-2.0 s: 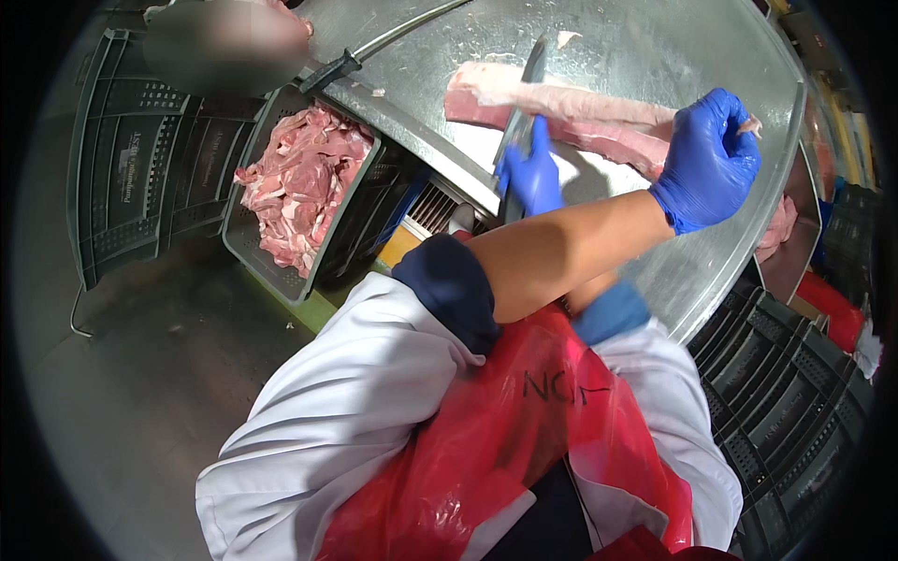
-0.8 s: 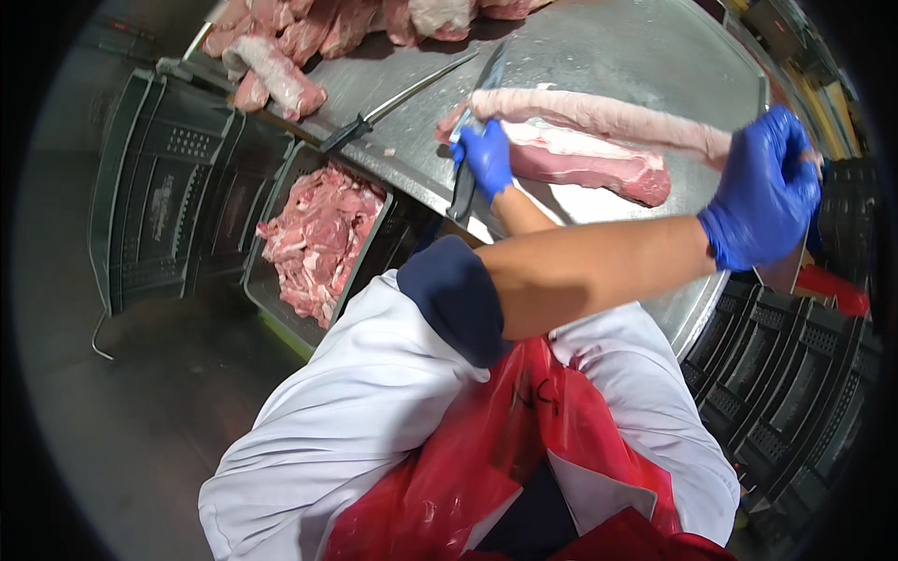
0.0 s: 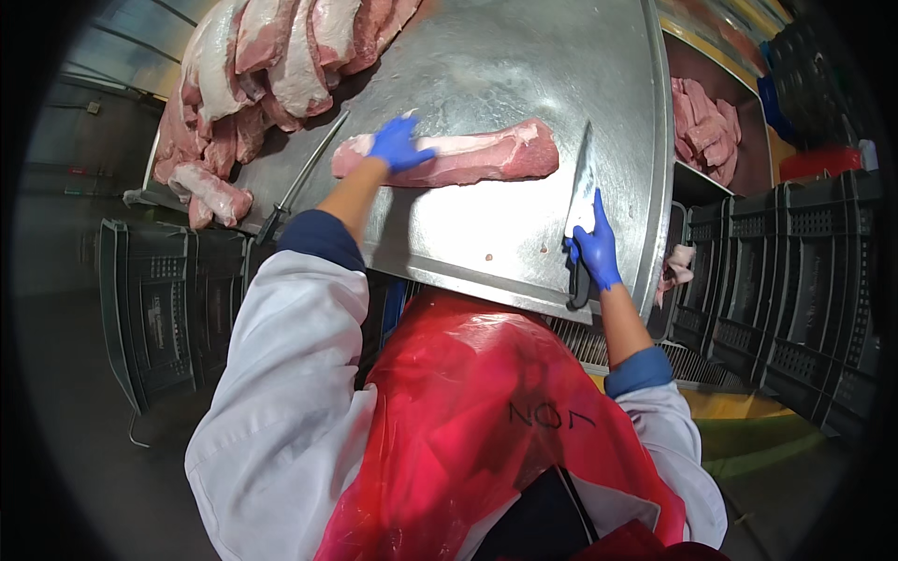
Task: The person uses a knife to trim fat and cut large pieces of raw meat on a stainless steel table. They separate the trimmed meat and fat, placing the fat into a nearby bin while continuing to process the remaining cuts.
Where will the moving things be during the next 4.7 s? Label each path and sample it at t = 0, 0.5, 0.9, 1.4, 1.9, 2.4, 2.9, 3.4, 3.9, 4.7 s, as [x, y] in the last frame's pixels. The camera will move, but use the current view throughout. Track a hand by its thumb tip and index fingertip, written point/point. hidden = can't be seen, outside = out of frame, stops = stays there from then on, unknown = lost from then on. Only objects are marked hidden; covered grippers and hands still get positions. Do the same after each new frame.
black-handled butcher knife: [579, 215] [542, 196] [564, 258] [544, 145] [534, 152] [534, 190] [511, 182] [497, 215] [471, 192] [423, 225]
long pink pork loin: [449, 157] [454, 185] [467, 187] [484, 184] [463, 178] stops
thin fatty meat strip: hidden hidden hidden hidden [503, 154] [491, 156] [492, 148] [486, 144] [483, 133] [419, 142]
left hand: [453, 153]/[438, 122] [453, 207]/[435, 192] [481, 193]/[464, 177] [516, 135]/[506, 144] [522, 123]/[513, 123] [537, 116]/[533, 114] [554, 106]/[547, 108] [545, 89]/[541, 96] [544, 67]/[538, 79] [464, 6]/[470, 10]
right hand: [576, 226]/[599, 189] [537, 193]/[561, 161] [558, 282]/[580, 236] [542, 158]/[562, 126] [537, 171]/[536, 134] [532, 197]/[528, 159] [507, 194]/[514, 156] [497, 221]/[503, 175] [469, 196]/[478, 153] [422, 233]/[432, 193]

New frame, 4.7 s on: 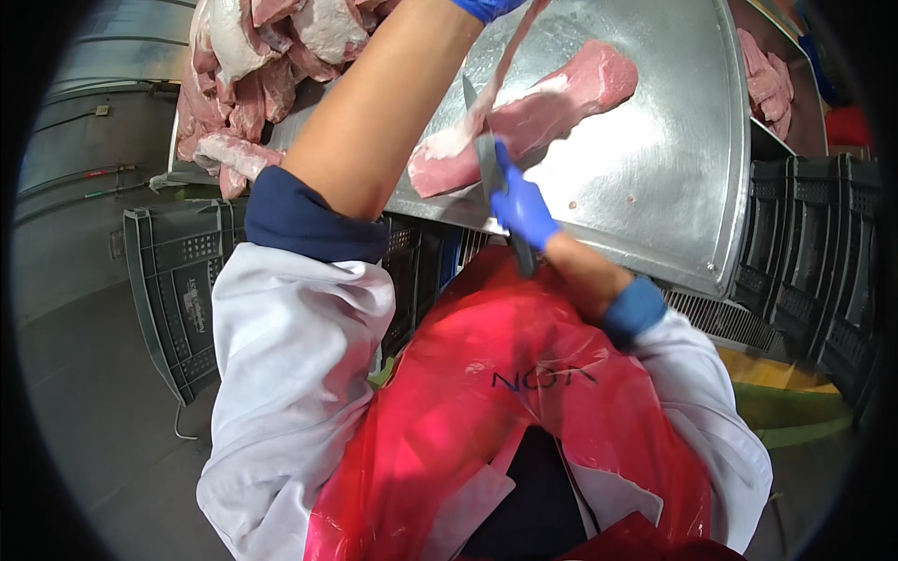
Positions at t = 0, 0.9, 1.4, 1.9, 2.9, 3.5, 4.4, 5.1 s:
black-handled butcher knife: [491, 171] [429, 199] [435, 187] [614, 168] [642, 54] [624, 105] [647, 136] [570, 96]
long pink pork loin: [526, 123] [526, 123] [526, 123] [526, 123] [557, 112] [552, 119] [559, 123] [544, 129]
thin fatty meat strip: [498, 73] [342, 71] [707, 73] hidden hidden hidden hidden hidden
right hand: [492, 181]/[499, 136] [430, 194]/[431, 152] [442, 203]/[429, 150] [615, 187]/[623, 139] [640, 59]/[648, 29] [635, 123]/[622, 85] [642, 150]/[661, 109] [565, 114]/[570, 76]

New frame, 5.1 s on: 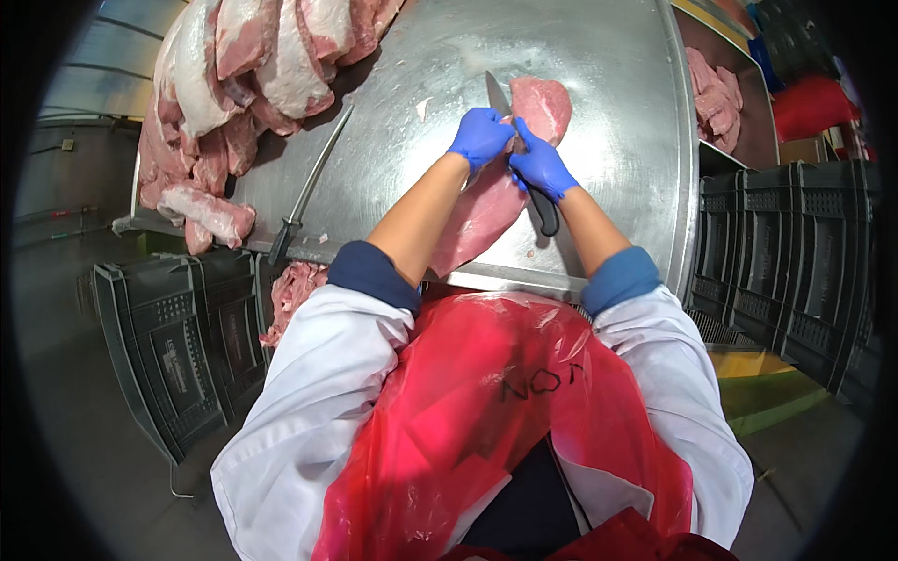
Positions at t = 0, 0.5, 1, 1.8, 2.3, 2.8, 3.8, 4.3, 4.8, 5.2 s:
black-handled butcher knife: [516, 147] [518, 242] [487, 250] [466, 172] [489, 110] [475, 255] [453, 258] [459, 191] [427, 237] [416, 238]
long pink pork loin: [497, 189] [497, 189] [497, 189] [497, 189] [458, 147] [458, 135] [463, 148] [461, 152] [459, 154] [448, 154]
small pink meat trimming: [505, 129] [486, 161] [430, 129] [279, 350] hidden hidden hidden hidden hidden hidden
left hand: [505, 123]/[500, 136] [514, 123]/[520, 125] [428, 101]/[427, 109] [264, 341]/[258, 339] [393, 202]/[389, 209] [333, 256]/[330, 260] [413, 239]/[411, 242] [395, 235]/[392, 241] [406, 234]/[406, 238] [387, 234]/[387, 238]
right hand: [513, 167]/[516, 126] [522, 246]/[520, 202] [483, 245]/[469, 202] [478, 184]/[459, 142] [493, 121]/[483, 84] [484, 257]/[454, 222] [470, 264]/[441, 228] [463, 207]/[451, 164] [440, 246]/[420, 207] [428, 247]/[409, 212]

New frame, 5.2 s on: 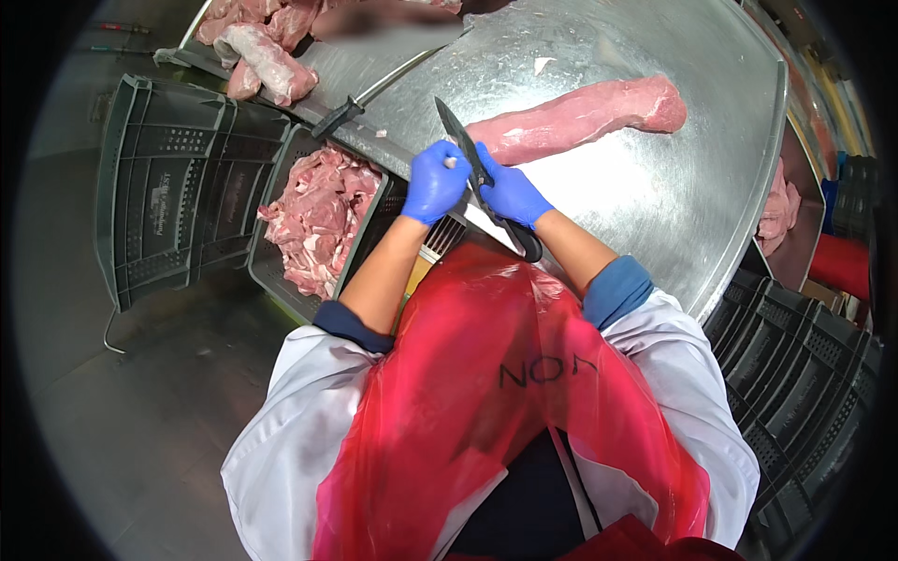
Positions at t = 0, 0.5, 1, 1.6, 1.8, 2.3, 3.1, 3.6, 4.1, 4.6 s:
black-handled butcher knife: [480, 177] [615, 110] [591, 234] [673, 266] [672, 258] [673, 268] [678, 266] [680, 259] [689, 106] [675, 119]
long pink pork loin: [575, 116] [575, 116] [575, 116] [619, 119] [610, 122] [820, 155] hidden hidden hidden hidden
short lean pork piece: hidden hidden [477, 84] [816, 173] hidden hidden hidden hidden hidden hidden
fat-covered pork loin: hidden hidden outside outside outside outside outside [574, 76] [613, 100] [621, 102]
left hand: [456, 158]/[453, 162] [378, 174]/[367, 158] [497, 84]/[484, 62] [610, 137]/[610, 86] [633, 113]/[622, 94] outside outside [585, 89]/[572, 34] [643, 104]/[648, 66] [645, 106]/[653, 69]
right hand: [487, 190]/[485, 149] [610, 118]/[621, 81] [602, 253]/[606, 209] [658, 277]/[685, 266] [658, 271]/[687, 256] [661, 283]/[691, 268] [666, 277]/[694, 266] [662, 275]/[694, 264] [686, 107]/[704, 96] [682, 106]/[690, 96]

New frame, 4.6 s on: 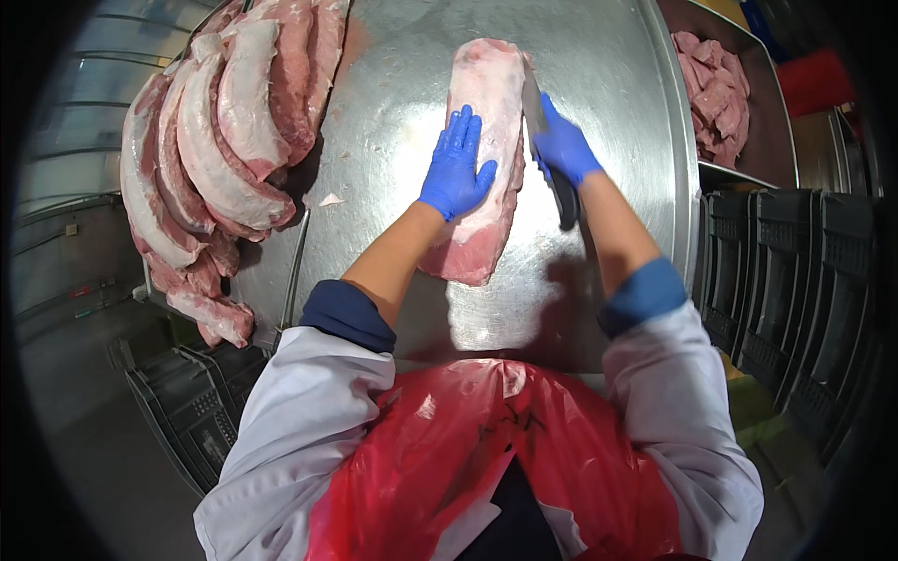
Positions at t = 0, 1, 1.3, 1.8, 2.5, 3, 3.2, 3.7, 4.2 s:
black-handled butcher knife: [540, 140] [566, 366] [642, 369] [635, 274] [476, 285] [444, 370] [529, 318] [570, 292] [545, 345]
fat-covered pork loin: [481, 161] [487, 157] [484, 164] [493, 225] [481, 241] [481, 241] [481, 241] [501, 222] [513, 175]
long pink meat strip: hidden hidden hidden [453, 179] [418, 237] [229, 468] [260, 452] hidden hidden
left hand: [494, 164]/[476, 115] [519, 166]/[461, 114] [450, 167]/[465, 156] [453, 184]/[468, 175] [430, 172]/[447, 161] [166, 492]/[145, 459] [210, 471]/[203, 458] [500, 253]/[504, 220] [528, 202]/[529, 167]
right hand: [536, 123]/[542, 95] [576, 393]/[581, 346] [631, 394]/[662, 354] [628, 304]/[655, 255] [486, 294]/[464, 248] [454, 370]/[427, 340] [548, 334]/[532, 287] [572, 308]/[583, 257] [550, 360]/[559, 320]

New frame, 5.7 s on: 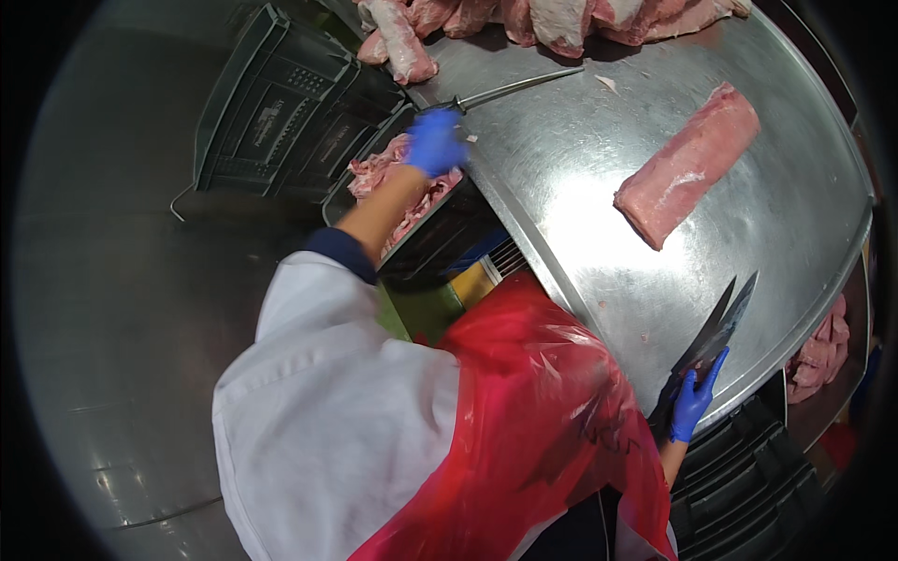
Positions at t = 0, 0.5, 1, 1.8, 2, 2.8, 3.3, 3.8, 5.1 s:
black-handled butcher knife: [702, 353] [708, 404] [698, 399] [726, 363] [718, 377] [756, 282] [704, 308] [642, 348] [742, 274]
fat-covered pork loin: [688, 165] [694, 141] [699, 211] [676, 235] [681, 231] [694, 215] [690, 216] [690, 222] [695, 242]
left hand: [474, 143]/[462, 127] [673, 169]/[659, 137] [683, 203]/[719, 179] [713, 295]/[721, 291] [721, 290]/[717, 287] [704, 227]/[719, 208] [704, 229]/[718, 207] [702, 234]/[715, 209] [747, 257]/[748, 251]
right hand: [692, 372]/[726, 349] [690, 417]/[726, 407] [683, 403]/[722, 402] [715, 360]/[745, 371] [703, 375]/[733, 385] [744, 292]/[774, 282] [693, 318]/[723, 307] [633, 364]/[671, 351] [733, 286]/[759, 261]

